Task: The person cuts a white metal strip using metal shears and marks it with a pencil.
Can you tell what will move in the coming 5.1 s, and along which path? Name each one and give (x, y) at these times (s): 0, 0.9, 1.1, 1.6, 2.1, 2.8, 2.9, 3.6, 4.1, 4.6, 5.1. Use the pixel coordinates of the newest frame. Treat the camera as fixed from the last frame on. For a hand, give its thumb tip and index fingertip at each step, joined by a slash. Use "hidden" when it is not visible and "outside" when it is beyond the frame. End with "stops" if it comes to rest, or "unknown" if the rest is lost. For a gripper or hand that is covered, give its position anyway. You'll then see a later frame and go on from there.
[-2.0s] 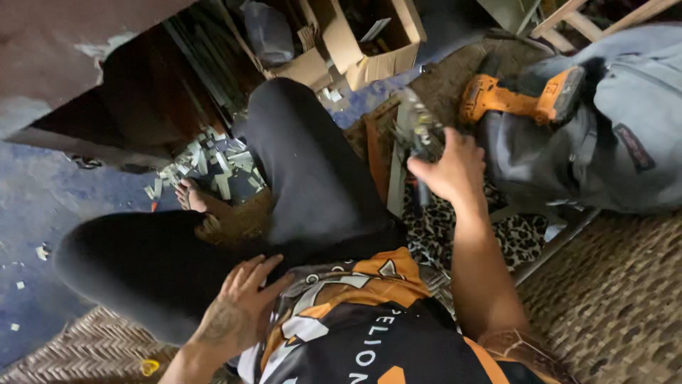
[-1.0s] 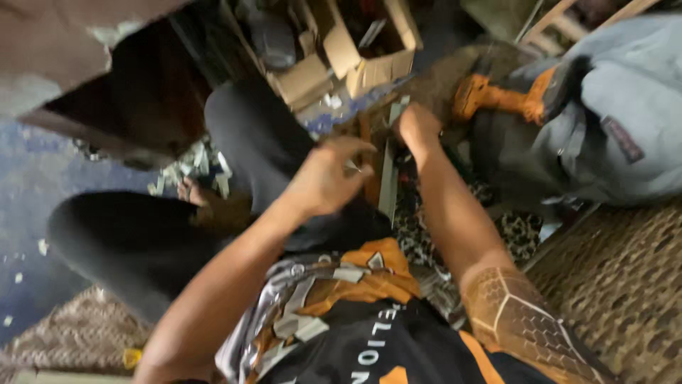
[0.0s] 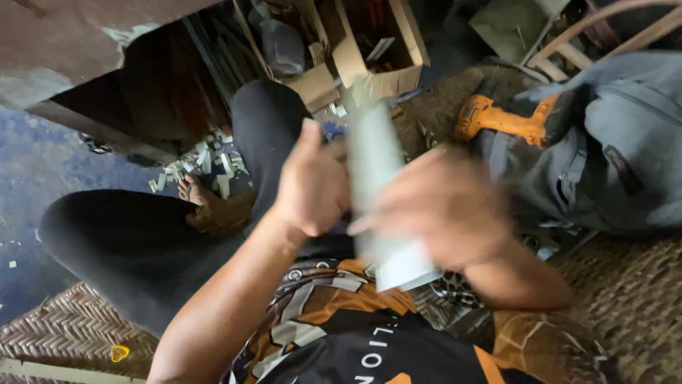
white metal strip: (382, 187) (146, 186) (134, 199) (137, 209) (111, 202) (98, 208) (117, 201) (229, 205) (237, 203) stops
orange-brown template strip: (393, 169) (409, 162) (412, 153) (340, 140) (149, 195) (147, 189) (159, 186) (251, 201) (257, 199) (257, 199) (252, 203)
left hand: (303, 125)/(368, 141) (147, 198)/(158, 176) (133, 210)/(145, 183) (119, 207)/(145, 187) (91, 221)/(125, 178) (112, 203)/(137, 179) (120, 201)/(143, 178) (185, 222)/(162, 218) (183, 223)/(172, 213) (192, 218)/(180, 211) (187, 227)/(156, 226)
right hand: (387, 220)/(388, 210) (394, 169)/(399, 160) (405, 160)/(411, 150) (334, 183)/(350, 162) (135, 248)/(108, 206) (154, 240)/(108, 207) (193, 230)/(170, 194) (284, 208)/(275, 191) (286, 204)/(278, 188) (286, 202)/(279, 188) (286, 198)/(288, 192)

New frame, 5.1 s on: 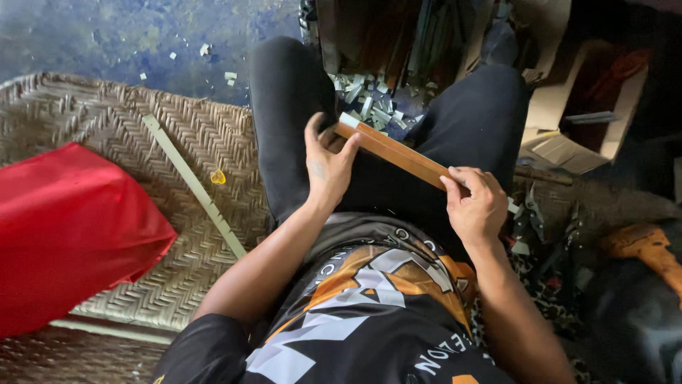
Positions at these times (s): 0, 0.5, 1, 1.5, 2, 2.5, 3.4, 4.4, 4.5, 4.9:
white metal strip: (403, 149) (403, 154) (381, 131) (410, 159) (408, 159) (407, 157) (409, 156) (408, 154) (407, 154) (400, 156)
orange-brown template strip: (397, 156) (397, 156) (351, 141) (381, 162) (385, 159) stops
short yellow pencil: hidden hidden (507, 213) (500, 196) (492, 175) (472, 167) (466, 176) (482, 179) (480, 181) (497, 173)
left hand: (357, 134)/(330, 114) (413, 170)/(432, 156) (382, 139)/(391, 130) (410, 161)/(415, 150) (411, 160)/(416, 150) (411, 162)/(417, 151) (413, 159)/(417, 149) (412, 157)/(416, 146) (411, 158)/(415, 146) (411, 161)/(411, 154)
right hand: (445, 174)/(454, 171) (445, 177)/(454, 172) (568, 186)/(566, 184) (499, 217)/(502, 221) (491, 177)/(493, 172) (467, 164)/(470, 161) (461, 175)/(462, 169) (478, 181)/(480, 172) (477, 183)/(478, 174) (485, 170)/(482, 166)

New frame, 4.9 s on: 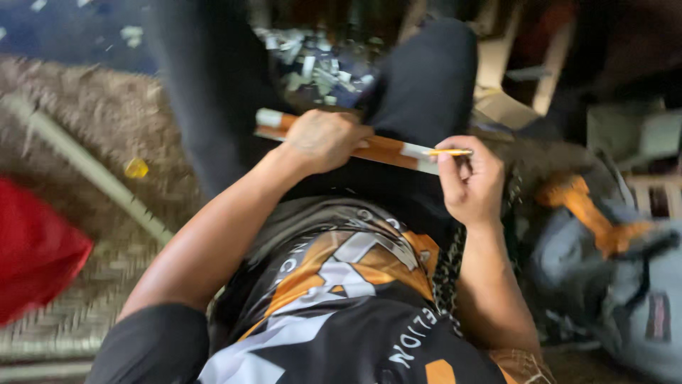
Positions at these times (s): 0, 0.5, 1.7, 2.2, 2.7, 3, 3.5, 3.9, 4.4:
white metal strip: (352, 140) (351, 140) (356, 141) (352, 144) (352, 148) (384, 131) (589, 162) (454, 46) (424, 29)
orange-brown template strip: (339, 141) (334, 148) (328, 149) (328, 152) (322, 151) (355, 177) (490, 215) (495, 204) (495, 204)
green-handled metal shears: (517, 198) (517, 198) (517, 198) (517, 198) (517, 198) (517, 198) (517, 198) (517, 198) (496, 207)
short yellow pencil: (450, 153) (276, 114) (291, 99) (309, 84) (409, 127) (475, 156) (598, 210) hidden hidden
left hand: (364, 144)/(363, 137) (370, 147)/(376, 130) (363, 147)/(368, 146) (364, 152)/(374, 148) (365, 167)/(374, 150) (387, 196)/(387, 189) (514, 176)/(517, 161) (471, 44)/(467, 43) (428, 57)/(420, 10)
right hand: (438, 150)/(436, 146) (277, 120)/(270, 110) (288, 102)/(287, 103) (307, 85)/(308, 85) (399, 146)/(395, 141) (429, 154)/(431, 142) (566, 186)/(572, 177) (487, 140)/(488, 131) (497, 223)/(500, 217)

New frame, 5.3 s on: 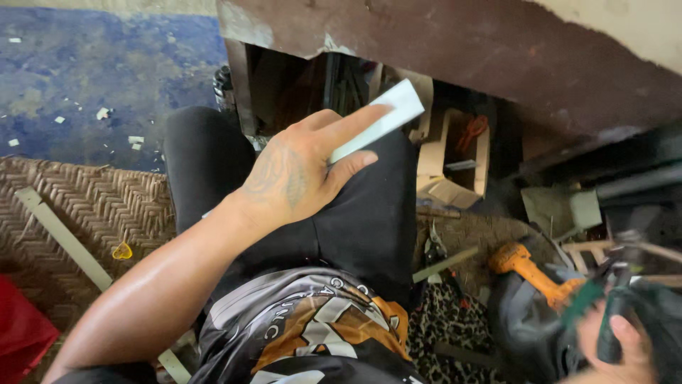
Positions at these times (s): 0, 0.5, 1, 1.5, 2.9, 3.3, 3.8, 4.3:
white metal strip: (336, 149) (251, 198) (240, 211) (243, 209) (238, 184) (270, 180) (257, 189) (263, 194)
green-handled metal shears: (610, 293) (391, 235) (377, 236) (378, 236) (364, 221) (360, 220) (361, 223) (366, 224)
left hand: (368, 162)/(377, 109) (360, 202)/(383, 146) (362, 215)/(386, 167) (361, 215)/(383, 167) (322, 172)/(303, 147) (328, 183)/(308, 157) (328, 192)/(308, 162) (336, 202)/(322, 164)
right hand: (595, 339)/(607, 285) (368, 250)/(374, 238) (359, 249)/(361, 231) (359, 244)/(361, 227) (352, 254)/(349, 233) (353, 244)/(361, 210) (353, 244)/(355, 221) (355, 240)/(355, 225)

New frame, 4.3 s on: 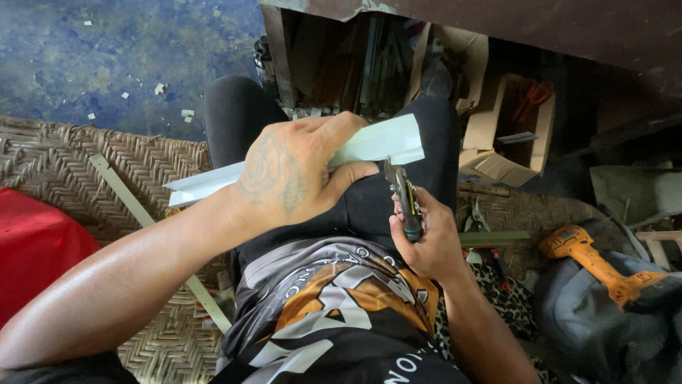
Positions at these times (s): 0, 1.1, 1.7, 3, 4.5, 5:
white metal strip: (300, 162) (300, 180) (303, 146) (294, 172) hidden (167, 184)
orange-brown template strip: (488, 239) (488, 239) (488, 239) (488, 239) (522, 228) (602, 190)
green-handled metal shears: (405, 203) (400, 217) (397, 199) (384, 200) (407, 218) (407, 218)
left hand: (374, 174)/(360, 133) (353, 191)/(375, 163) (345, 141)/(356, 118) (350, 156)/(375, 134) unknown
right hand: (392, 218)/(393, 202) (396, 241)/(390, 216) (385, 243)/(387, 218) (384, 229)/(386, 204) (476, 242)/(478, 223) (510, 237)/(523, 227)

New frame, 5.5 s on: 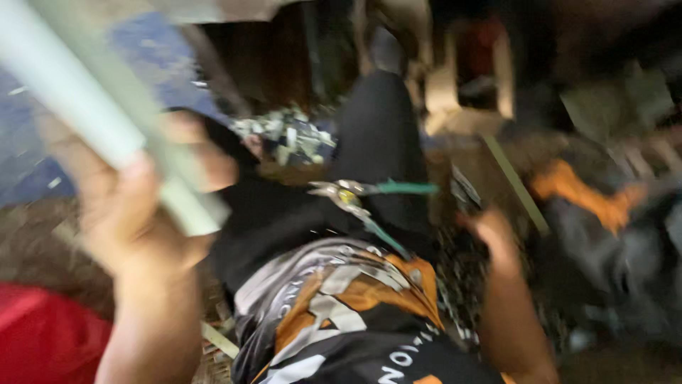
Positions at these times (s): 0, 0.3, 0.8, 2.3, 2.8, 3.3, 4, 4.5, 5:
white metal strip: (91, 96) (164, 96) (171, 93) (188, 118) (196, 118) (180, 121) (230, 109) (116, 101) (65, 140)
red and blue handled snips: (469, 208) (499, 195) (289, 278) (297, 270) (303, 266) (297, 274) (318, 255) (348, 159) (463, 194)
left hand: (139, 167)/(90, 117) (140, 125)/(164, 74) (154, 120)/(153, 62) (185, 163)/(212, 116) (199, 171)/(229, 126) (173, 167)/(205, 120) (247, 186)/(241, 124) (109, 120)/(92, 84) (172, 170)/(165, 164)
right hand: (457, 223)/(482, 217) (491, 216)/(488, 190) (319, 307)/(300, 283) (311, 304)/(300, 282) (307, 294)/(308, 287) (305, 304)/(294, 281) (344, 294)/(324, 276) (372, 181)/(386, 137) (451, 210)/(462, 192)

